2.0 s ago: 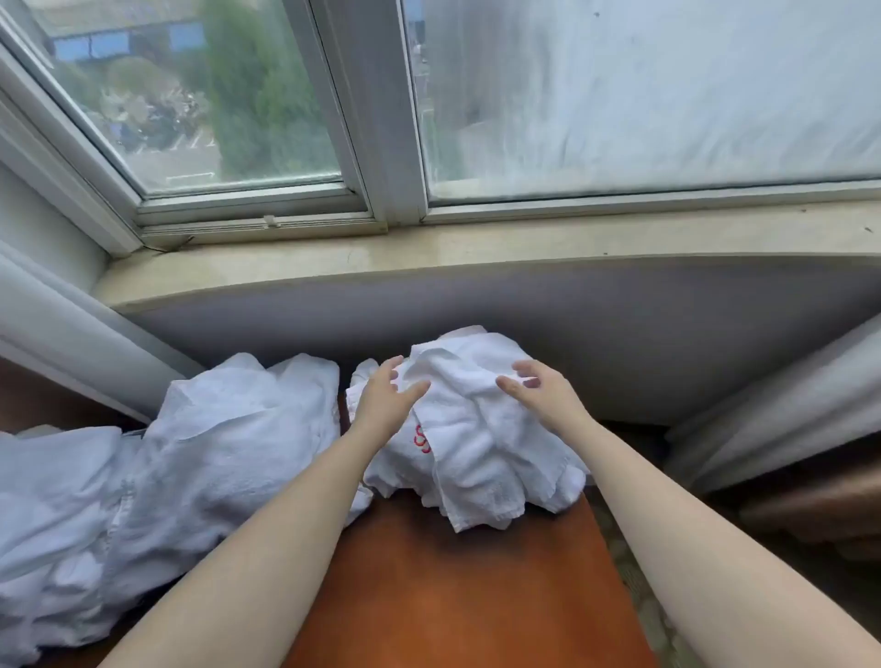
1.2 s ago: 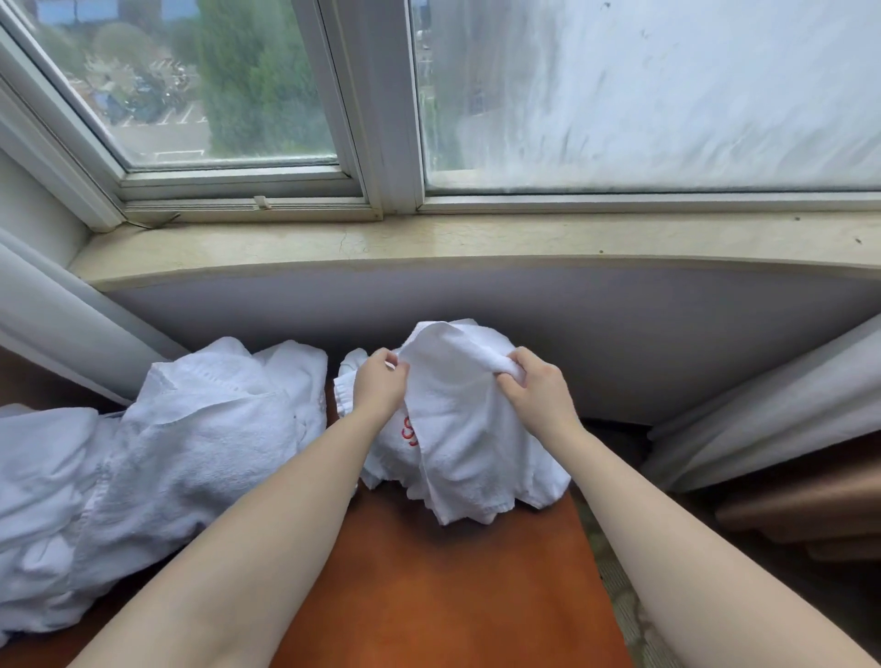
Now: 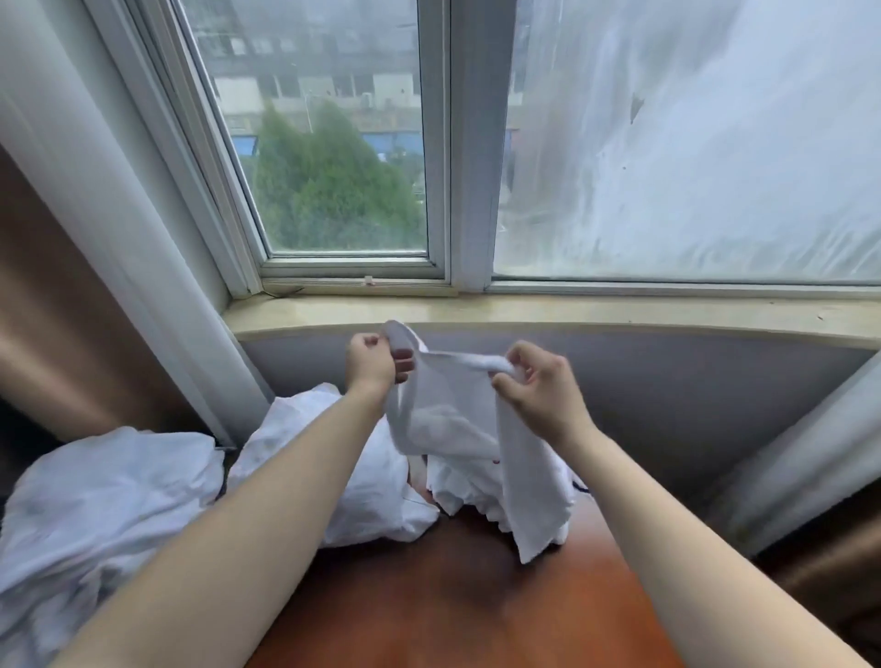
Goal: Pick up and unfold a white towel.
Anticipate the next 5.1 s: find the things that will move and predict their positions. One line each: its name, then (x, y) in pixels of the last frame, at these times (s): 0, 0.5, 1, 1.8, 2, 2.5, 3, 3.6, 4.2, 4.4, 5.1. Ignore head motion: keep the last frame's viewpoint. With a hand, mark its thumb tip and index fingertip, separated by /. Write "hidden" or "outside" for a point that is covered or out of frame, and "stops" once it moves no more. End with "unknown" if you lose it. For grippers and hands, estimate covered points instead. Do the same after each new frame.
white towel with blue flower logo: (482, 420) (459, 499) (464, 491) (401, 490) (372, 466) (363, 460) (376, 411) (388, 450) (396, 429) (390, 455) (394, 453)
left hand: (379, 336)/(385, 342) (377, 435)/(363, 419) (354, 459)/(351, 486) (259, 420)/(249, 452) (221, 372)/(212, 409) (219, 345)/(218, 358) (189, 307)/(196, 317) (221, 325)/(213, 314) (226, 357)/(212, 358) (219, 378)/(208, 387) (213, 373)/(202, 366)
right hand: (499, 380)/(513, 380) (484, 426)/(495, 433) (485, 422)/(503, 416) (501, 379)/(506, 385) (507, 374)/(519, 376) (516, 343)/(531, 328) (541, 312)/(561, 297) (533, 341)/(535, 324) (565, 326)/(556, 329) (560, 337)/(550, 332) (558, 347)/(557, 331)

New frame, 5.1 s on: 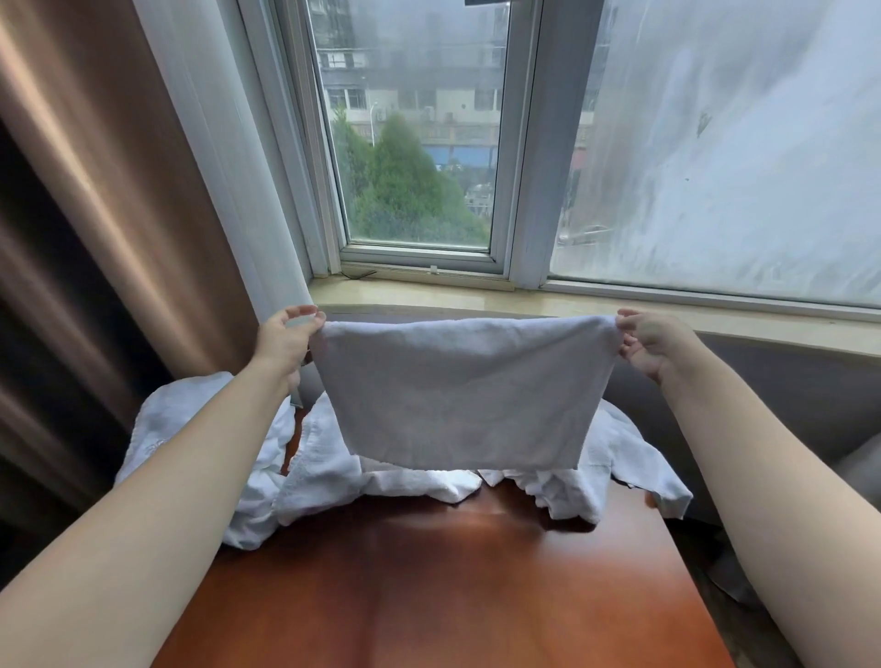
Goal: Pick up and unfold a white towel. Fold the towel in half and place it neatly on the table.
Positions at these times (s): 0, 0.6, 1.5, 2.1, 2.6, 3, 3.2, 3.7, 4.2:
white towel with blue flower logo: (465, 394) (462, 384) (467, 429) (461, 390) (466, 430) (469, 546) (477, 608) (465, 564) (463, 582)
left hand: (324, 318)/(317, 310) (321, 313)/(316, 298) (332, 340)/(337, 336) (315, 329)/(306, 300) (317, 376)/(317, 375) (306, 463)/(297, 458) (325, 487)/(320, 484) (362, 513)/(361, 497) outside/(381, 650)
right hand: (612, 326)/(612, 311) (603, 313)/(593, 296) (602, 327)/(598, 314) (634, 327)/(617, 309) (622, 359)/(625, 365) (627, 446)/(623, 458) (604, 470)/(606, 475) (562, 505)/(573, 499) (576, 666)/(564, 634)

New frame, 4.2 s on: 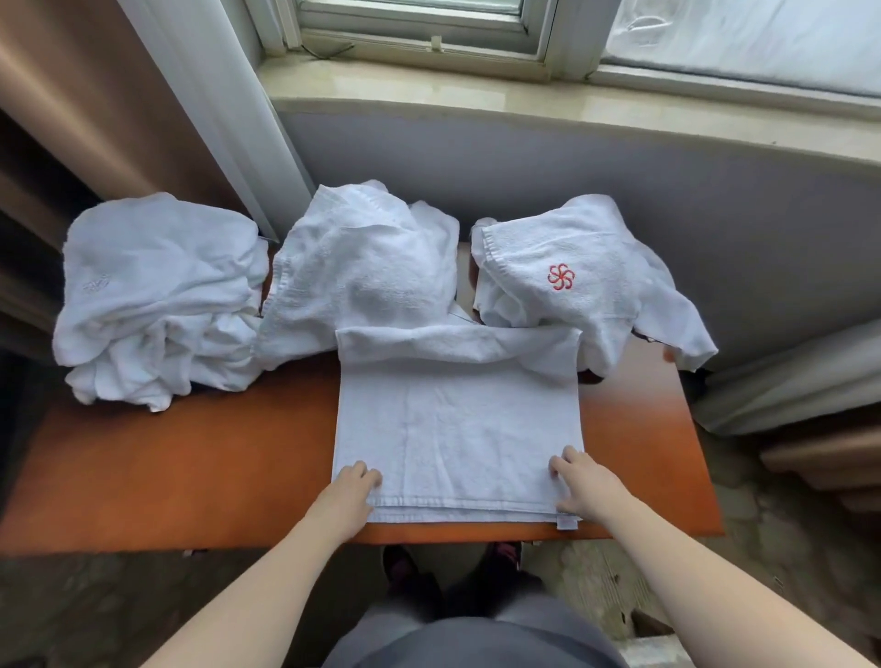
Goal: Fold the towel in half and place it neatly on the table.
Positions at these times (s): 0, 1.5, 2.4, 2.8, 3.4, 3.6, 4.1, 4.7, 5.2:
white towel with blue flower logo: (458, 427) (458, 445) (457, 430) (458, 432) (460, 436) (460, 444) (460, 445) (456, 424) (452, 421)
left hand: (367, 500)/(376, 481) (357, 549)/(359, 535) (368, 490)/(367, 476) (368, 506)/(365, 502) (355, 527)/(359, 529) (350, 557)/(365, 553) (352, 574)/(377, 517) (365, 491)/(370, 484) (352, 504)/(365, 482)
right hand: (564, 501)/(556, 474) (590, 580)/(584, 545) (575, 504)/(572, 494) (580, 513)/(569, 502) (609, 513)/(586, 513) (607, 543)/(580, 528) (598, 564)/(581, 533) (563, 496)/(565, 494) (552, 476)/(544, 461)

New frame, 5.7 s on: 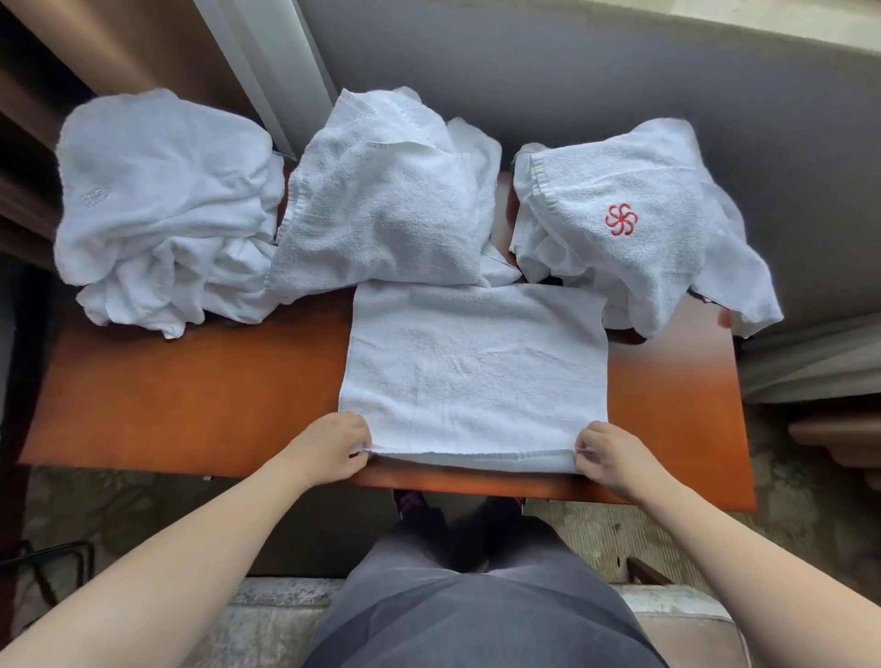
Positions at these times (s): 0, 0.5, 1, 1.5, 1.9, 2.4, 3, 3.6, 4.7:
white towel with blue flower logo: (476, 375) (476, 385) (476, 382) (476, 383) (476, 374) (502, 279) (504, 137) (512, 220) (478, 407)
left hand: (363, 452)/(363, 449) (368, 456)/(361, 459) (365, 448)/(363, 449) (343, 454)/(353, 451) (344, 437)/(348, 437) (322, 201)/(324, 203) outside (278, 127)/(275, 144) (362, 293)/(359, 302)
right hand: (580, 456)/(585, 456) (590, 506)/(582, 500) (587, 498)/(588, 494) (591, 493)/(580, 471) (602, 475)/(600, 466) (691, 233)/(703, 256) (810, 54)/(824, 37) (795, 139)/(776, 151) (618, 323)/(624, 337)

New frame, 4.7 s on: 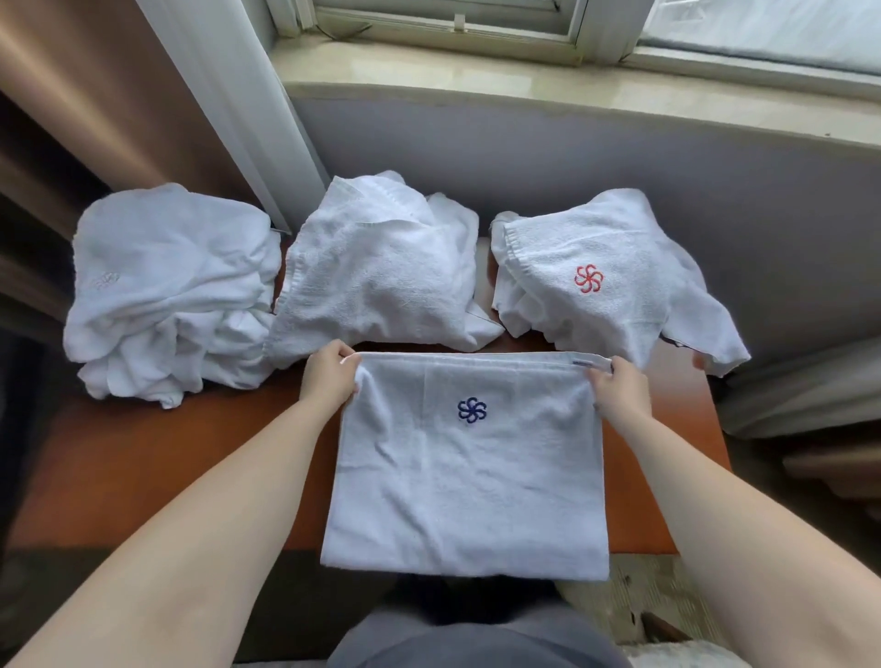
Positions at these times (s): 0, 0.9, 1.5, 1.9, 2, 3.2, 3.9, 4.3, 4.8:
white towel with blue flower logo: (471, 461) (470, 454) (525, 471) (531, 482) (525, 475) (441, 452) (448, 451) (437, 453) (452, 400)
left hand: (355, 357)/(353, 365) (462, 414)/(461, 402) (562, 362)/(557, 346) (572, 356)/(566, 360) (574, 350)/(567, 352) (359, 362)/(372, 348) (416, 451)/(385, 457) (392, 452)/(394, 435) (408, 423)/(393, 365)
right hand: (597, 371)/(604, 385) (583, 485)/(607, 481) (602, 527)/(614, 531) (611, 526)/(648, 530) (613, 519)/(648, 527) (426, 549)/(437, 539) (479, 426)/(494, 432) (478, 438)/(483, 444) (502, 415)/(496, 372)

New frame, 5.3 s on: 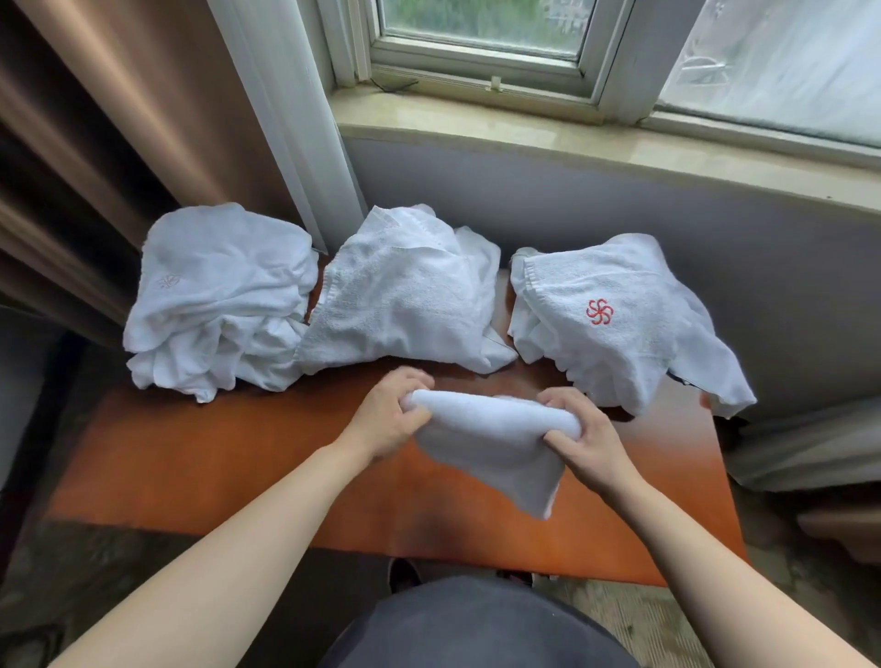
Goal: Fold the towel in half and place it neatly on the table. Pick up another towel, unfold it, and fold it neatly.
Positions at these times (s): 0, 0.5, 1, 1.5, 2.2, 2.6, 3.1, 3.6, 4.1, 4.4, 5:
white towel with blue flower logo: (493, 438) (486, 477) (487, 475) (477, 478) (492, 478) (523, 459) (700, 498) (707, 483) stops
white towel with red flower logo: (617, 315) (617, 315) (617, 315) (617, 315) (617, 315) (617, 315) (617, 315) (617, 315) (617, 315) (614, 310) (674, 280)
left hand: (423, 415)/(429, 412) (424, 453)/(420, 463) (448, 473)/(433, 469) (423, 480)/(405, 462) (448, 473)/(445, 458) (472, 460)/(464, 446) (618, 497)/(610, 474) (587, 440)/(567, 430) (551, 286)/(533, 287) (550, 284)/(543, 297) (696, 171)/(707, 171)
right hand: (547, 438)/(541, 426) (542, 461)/(558, 477) (520, 482)/(523, 497) (519, 501)/(542, 507) (532, 489)/(530, 493) (557, 469)/(556, 473) (721, 516)/(719, 519) (718, 465)/(754, 451) (650, 303)/(664, 288) (630, 293)/(639, 282) (704, 194)/(675, 166)

